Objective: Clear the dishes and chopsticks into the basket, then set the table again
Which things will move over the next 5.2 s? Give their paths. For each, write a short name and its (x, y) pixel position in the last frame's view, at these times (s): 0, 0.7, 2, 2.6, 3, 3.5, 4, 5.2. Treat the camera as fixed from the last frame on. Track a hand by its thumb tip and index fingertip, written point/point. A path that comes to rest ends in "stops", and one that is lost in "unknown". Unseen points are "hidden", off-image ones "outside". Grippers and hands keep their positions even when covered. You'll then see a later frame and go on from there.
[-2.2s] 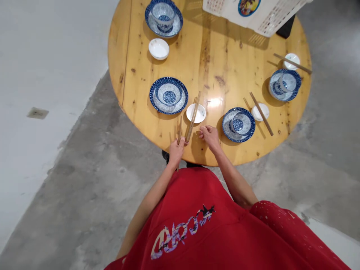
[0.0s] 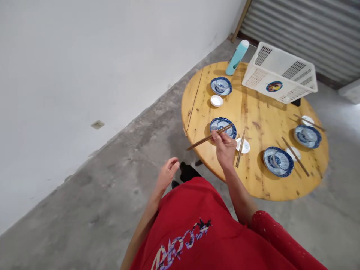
pair of wooden chopsticks: (209, 137) (208, 106) (211, 94) (217, 99) stops
left hand: (178, 164)/(179, 161) (177, 116)/(177, 119) (196, 92)/(193, 95) (204, 94)/(201, 97) stops
right hand: (215, 133)/(212, 138) (209, 102)/(206, 105) (221, 89)/(219, 93) (224, 97)/(224, 99) (224, 97)/(224, 99) (225, 98)/(224, 101) stops

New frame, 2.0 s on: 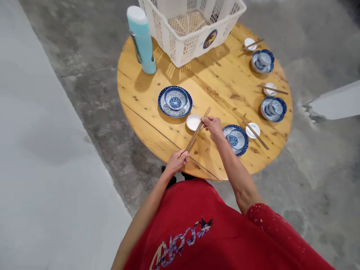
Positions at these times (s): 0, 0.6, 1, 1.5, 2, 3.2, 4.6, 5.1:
pair of wooden chopsticks: (197, 130) (195, 121) (195, 120) (196, 119) (196, 119) (195, 119) hidden (195, 122)
left hand: (189, 153)/(190, 157) (190, 139)/(190, 144) (190, 138)/(190, 143) (190, 137)/(191, 142) (190, 135)/(190, 142) (189, 135)/(191, 141) (182, 138)/(183, 143) (159, 166)/(161, 166)
right hand: (201, 117)/(203, 122) (197, 110)/(200, 113) (197, 110)/(199, 112) (198, 109)/(200, 112) (199, 106)/(201, 113) (200, 107)/(202, 114) unknown

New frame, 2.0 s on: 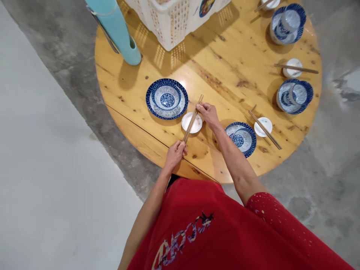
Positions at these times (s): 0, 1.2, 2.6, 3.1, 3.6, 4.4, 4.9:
left hand: (185, 142)/(186, 148) (184, 141)/(187, 147) (176, 146)/(178, 150) (154, 176)/(157, 174) (155, 167)/(155, 165) (155, 166)/(157, 165) (162, 157)/(157, 156)

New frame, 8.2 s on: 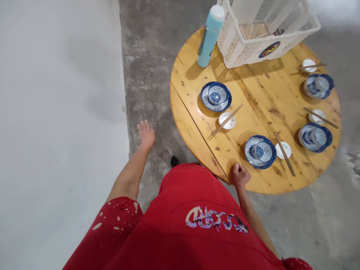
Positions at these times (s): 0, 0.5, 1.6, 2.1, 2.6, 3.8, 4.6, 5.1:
left hand: (156, 132)/(154, 127) (166, 138)/(166, 126) (170, 150)/(168, 147) (139, 114)/(148, 112) (150, 118)/(168, 118) (205, 138)/(226, 152) (232, 142)/(234, 156) (243, 175)/(249, 147)
right hand: (238, 164)/(236, 172) (238, 164)/(236, 171) (238, 164)/(235, 171) (237, 164)/(234, 171) (238, 165)/(235, 171) (208, 141)/(206, 145) (240, 136)/(217, 136) (245, 153)/(235, 131)

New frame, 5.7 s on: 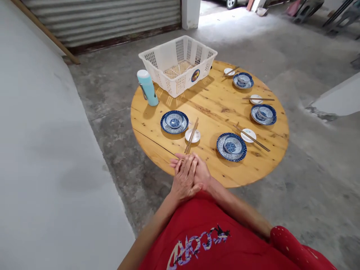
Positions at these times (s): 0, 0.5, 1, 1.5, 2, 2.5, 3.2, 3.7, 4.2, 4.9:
left hand: (203, 182)/(197, 158) (164, 170)/(157, 164) (174, 170)/(170, 169) (173, 171)/(174, 173) (174, 170)/(177, 174) (173, 170)/(178, 174) (173, 169)/(178, 174) (173, 169)/(178, 173) (172, 171)/(173, 173) (195, 137)/(189, 136)
right hand: (194, 151)/(176, 154) (215, 160)/(213, 160) (225, 167)/(224, 168) (225, 168)/(224, 168) (225, 167)/(224, 168) (225, 167)/(224, 167) (226, 167)/(224, 168) (227, 167)/(225, 168) (232, 167)/(229, 168) (240, 169)/(236, 170)

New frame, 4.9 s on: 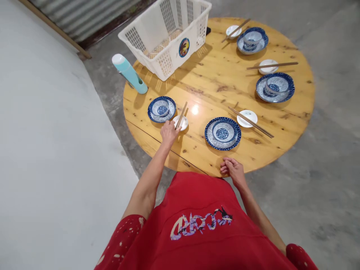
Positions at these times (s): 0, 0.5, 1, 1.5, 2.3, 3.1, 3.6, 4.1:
left hand: (179, 126)/(174, 124) (179, 126)/(176, 125) (167, 145)/(165, 139) (180, 156)/(179, 149) stops
right hand: (225, 160)/(224, 160) (225, 160)/(224, 160) (225, 160)/(224, 160) (224, 160)/(224, 160) (224, 159)/(224, 159) (223, 160)/(223, 160) (232, 157)/(232, 159) (233, 156)/(232, 159)

